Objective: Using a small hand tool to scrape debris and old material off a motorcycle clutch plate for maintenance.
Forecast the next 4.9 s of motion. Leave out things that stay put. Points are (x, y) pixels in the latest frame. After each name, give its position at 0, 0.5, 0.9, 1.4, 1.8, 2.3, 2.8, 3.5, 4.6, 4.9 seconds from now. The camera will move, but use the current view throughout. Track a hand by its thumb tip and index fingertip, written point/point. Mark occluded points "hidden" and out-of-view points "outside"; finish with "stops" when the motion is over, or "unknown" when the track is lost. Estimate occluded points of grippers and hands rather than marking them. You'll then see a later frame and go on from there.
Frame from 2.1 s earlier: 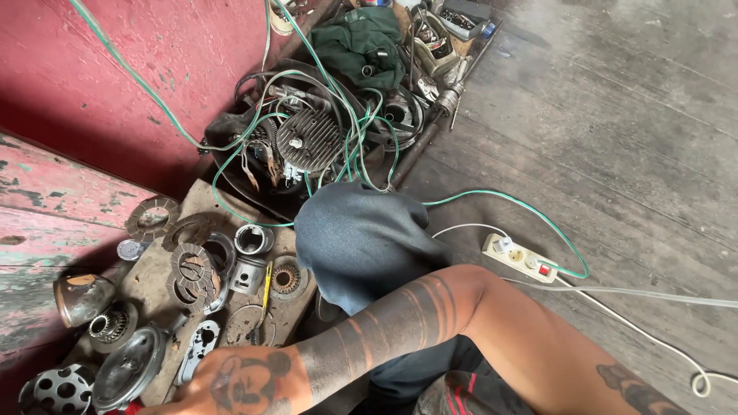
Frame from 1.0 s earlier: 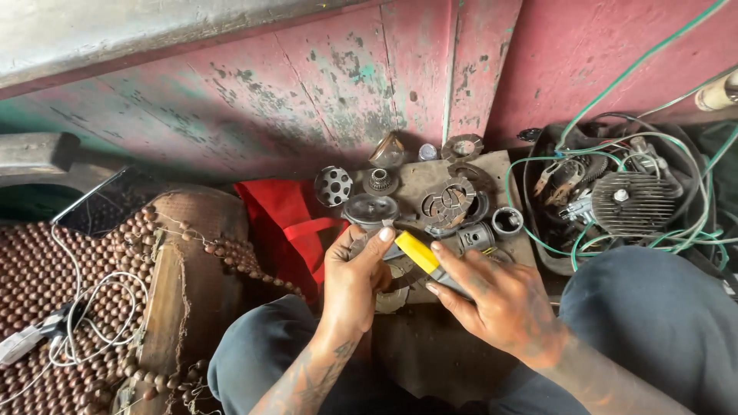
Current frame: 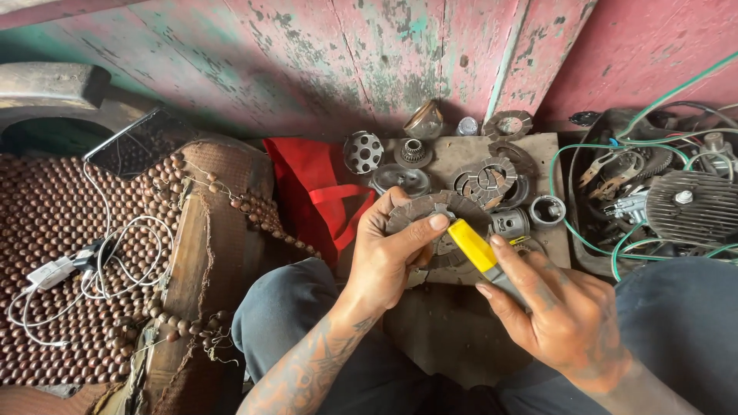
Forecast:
yellow and gray utility knife: (483, 258) (480, 257) (473, 260) (476, 263) (479, 256) (475, 259) (477, 257) (470, 265) (522, 243) (498, 233)
brown clutch friction plate: (438, 228) (431, 239) (426, 238) (427, 239) (431, 238) (429, 231) (428, 238) (419, 246) (424, 212) (432, 214)
left hand: (441, 218)/(406, 226) (436, 218)/(399, 237) (429, 222)/(398, 230) (432, 225)/(399, 238) (436, 215)/(409, 234) (431, 219)/(408, 227) (433, 217)/(399, 237) (424, 228)/(385, 248) (393, 197)/(393, 224) (401, 200)/(408, 219)
right hand: (481, 285)/(498, 240) (477, 284)/(492, 242) (473, 286)/(486, 241) (478, 290)/(490, 246) (477, 278)/(491, 237) (476, 284)/(487, 239) (477, 284)/(490, 238) (472, 288)/(481, 247) (529, 275)/(538, 226) (515, 252)/(501, 231)

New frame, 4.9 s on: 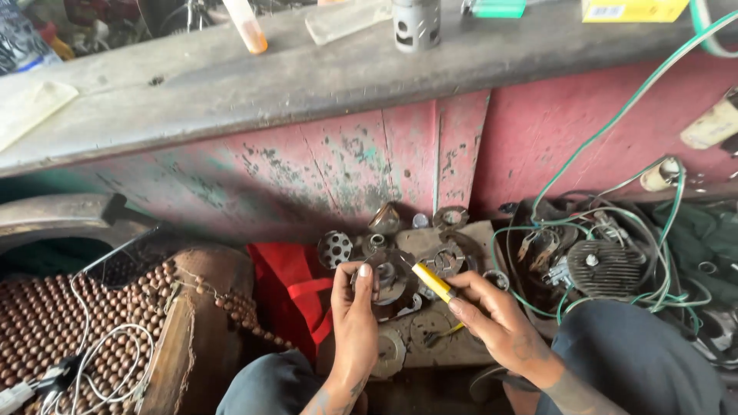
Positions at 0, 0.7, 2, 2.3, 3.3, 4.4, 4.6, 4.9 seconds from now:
yellow and gray utility knife: (442, 289) (455, 292) (526, 270) (527, 254) (459, 232) (460, 249) (468, 270) (471, 279)
brown clutch friction plate: (389, 277) (410, 287) (430, 269) (423, 258) (374, 254) (382, 267) (399, 265) (394, 270)
left hand: (364, 268)/(372, 283) (369, 276)/(381, 281) (397, 252)/(393, 272) (383, 243)/(382, 257) (376, 241)/(361, 255) (368, 246)/(358, 262) (368, 238)/(365, 264) (368, 259)/(368, 272)
right hand: (455, 302)/(444, 289) (461, 298)/(445, 290) (536, 284)/(524, 268) (534, 260)/(521, 249) (462, 237)/(458, 233) (464, 260)/(464, 247) (471, 284)/(472, 260) (477, 294)/(477, 270)

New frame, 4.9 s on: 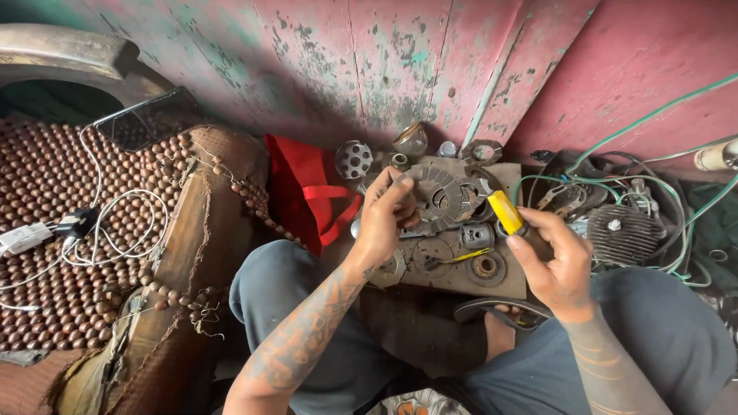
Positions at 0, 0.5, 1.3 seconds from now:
yellow and gray utility knife: (512, 222) (462, 241) (457, 244)
brown clutch friction plate: (436, 196) (423, 219) (426, 224)
left hand: (410, 179)/(407, 192) (429, 220)/(412, 209) (428, 212)/(416, 215)
right hand: (514, 238)/(521, 215) (461, 253)/(465, 230) (459, 257)/(460, 235)

